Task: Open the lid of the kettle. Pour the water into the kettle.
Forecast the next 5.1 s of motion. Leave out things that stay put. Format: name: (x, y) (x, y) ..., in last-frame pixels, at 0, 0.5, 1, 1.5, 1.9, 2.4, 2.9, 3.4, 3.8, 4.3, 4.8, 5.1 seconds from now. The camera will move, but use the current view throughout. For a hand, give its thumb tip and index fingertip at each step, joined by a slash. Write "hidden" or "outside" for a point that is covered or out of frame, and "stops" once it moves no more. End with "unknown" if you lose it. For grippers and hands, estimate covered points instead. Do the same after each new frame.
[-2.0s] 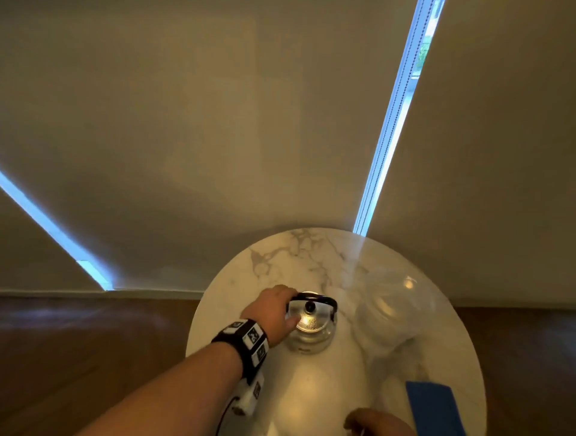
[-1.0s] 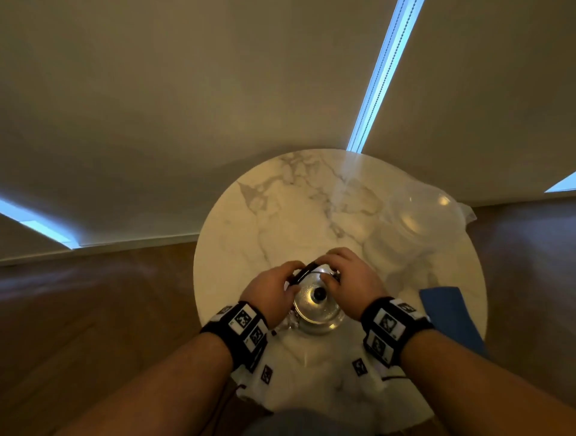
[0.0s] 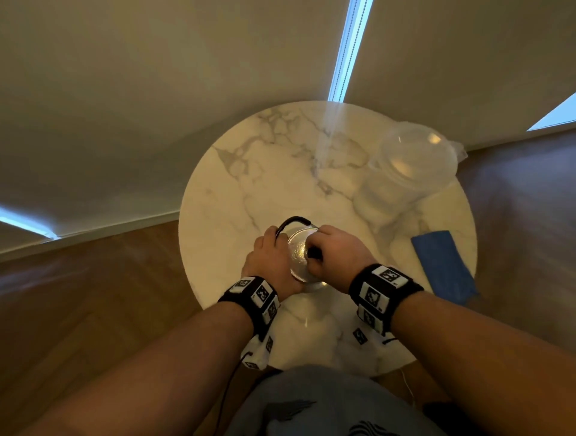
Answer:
silver kettle with black handle: (301, 259) (306, 255) (318, 249) (307, 255) stops
silver kettle lid with black knob: (309, 254) (357, 294) (352, 304) stops
clear plastic pitcher: (405, 173) (405, 173) (405, 173) (405, 173) (410, 181) (396, 189) (396, 216) (393, 244) (394, 251) (389, 247) stops
left hand: (321, 288)/(287, 240) (310, 280)/(285, 234) (343, 265)/(324, 230) (391, 244)/(384, 216) (392, 252)/(383, 227) (393, 224)/(377, 211) (389, 222)/(365, 209) (381, 249)/(362, 241) (369, 256)/(359, 256) (351, 249)/(349, 256) (335, 278)/(322, 271) (302, 351)/(299, 346)
right hand: (310, 257)/(309, 251) (358, 296)/(357, 289) (376, 249)/(372, 246) (445, 149)/(447, 138) (455, 172)/(452, 174) (442, 185)/(426, 207) (462, 189)/(460, 211) (442, 220)/(414, 181) (427, 225)/(404, 191) (404, 220)/(393, 190) (399, 216)/(389, 190) (398, 216)/(388, 191)

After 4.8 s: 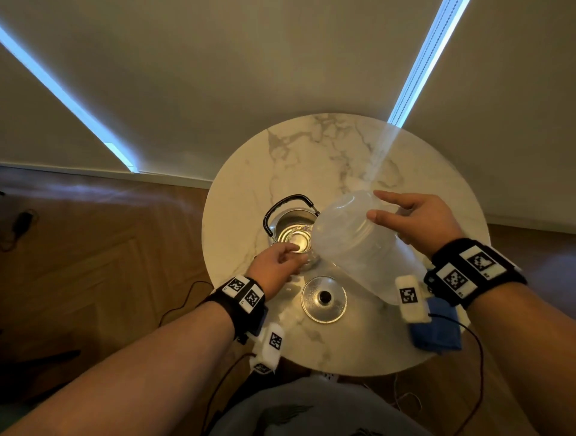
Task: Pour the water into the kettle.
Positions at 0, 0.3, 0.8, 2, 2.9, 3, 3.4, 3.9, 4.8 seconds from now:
left hand: (306, 255)/(301, 249) (258, 309)/(257, 304) unknown

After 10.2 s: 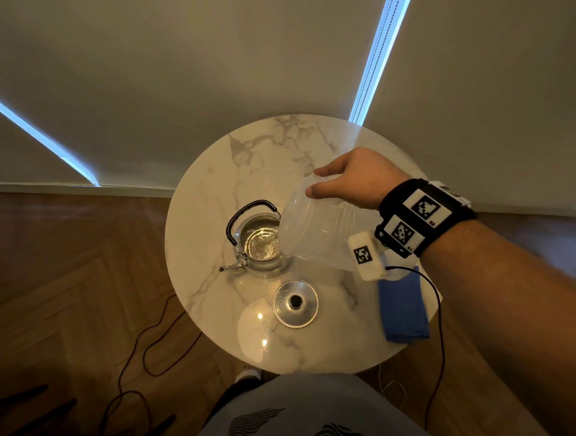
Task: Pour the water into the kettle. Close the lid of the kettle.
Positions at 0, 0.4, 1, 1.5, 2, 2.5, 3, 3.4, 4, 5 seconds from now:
silver kettle with black handle: (263, 243) (263, 243) (263, 243) (263, 243) (263, 243) (263, 243) (263, 243) (263, 243) (253, 235) (260, 241)
silver kettle lid with black knob: (296, 304) (296, 304) (296, 304) (296, 304) (296, 304) (296, 304) (296, 304) (295, 302) (261, 234) (265, 239)
clear plastic pitcher: hidden hidden hidden (343, 217) (359, 189) stops

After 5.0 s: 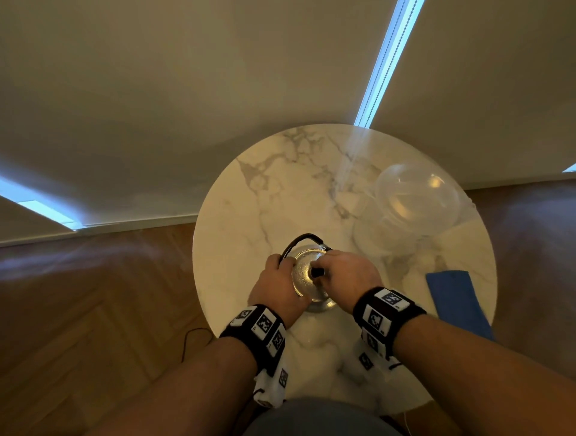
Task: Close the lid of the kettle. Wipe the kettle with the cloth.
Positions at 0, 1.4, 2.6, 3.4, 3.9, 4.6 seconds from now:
silver kettle with black handle: (310, 278) (335, 306) (335, 306) (328, 302) (331, 301) (334, 301)
silver kettle lid with black knob: (314, 274) (336, 301) stops
blue cloth: (457, 304) (453, 309) (457, 296) (349, 295) (352, 302) (355, 298)
left hand: (311, 294)/(295, 265) (374, 348)/(364, 324) (453, 283)/(444, 264) (334, 331)/(311, 271) (333, 335)/(307, 270) (332, 338)/(309, 273)
right hand: (320, 272)/(310, 266) (467, 299)/(476, 285) (477, 316)/(450, 285) (360, 312)/(350, 294) (367, 323)/(350, 298) (373, 309)/(345, 295)

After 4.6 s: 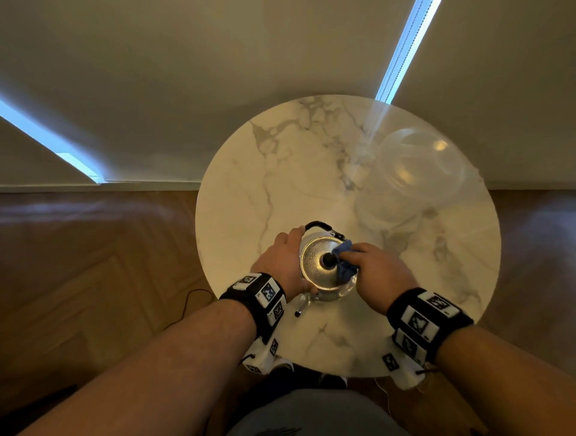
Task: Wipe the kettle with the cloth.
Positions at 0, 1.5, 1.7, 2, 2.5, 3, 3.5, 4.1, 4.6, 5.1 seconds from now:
blue cloth: (345, 261) (305, 252) (318, 244) (313, 242) (302, 259) (309, 261) (321, 276) (323, 281) (310, 269) (311, 267)
right hand: (359, 271)/(334, 255) (320, 266)/(322, 264) (328, 255)/(313, 248) (326, 258)/(310, 253) (319, 284)/(296, 266) (337, 297)/(302, 262) (354, 318)/(316, 279) (359, 321)/(320, 287) (338, 297)/(306, 275) (336, 299)/(303, 269)

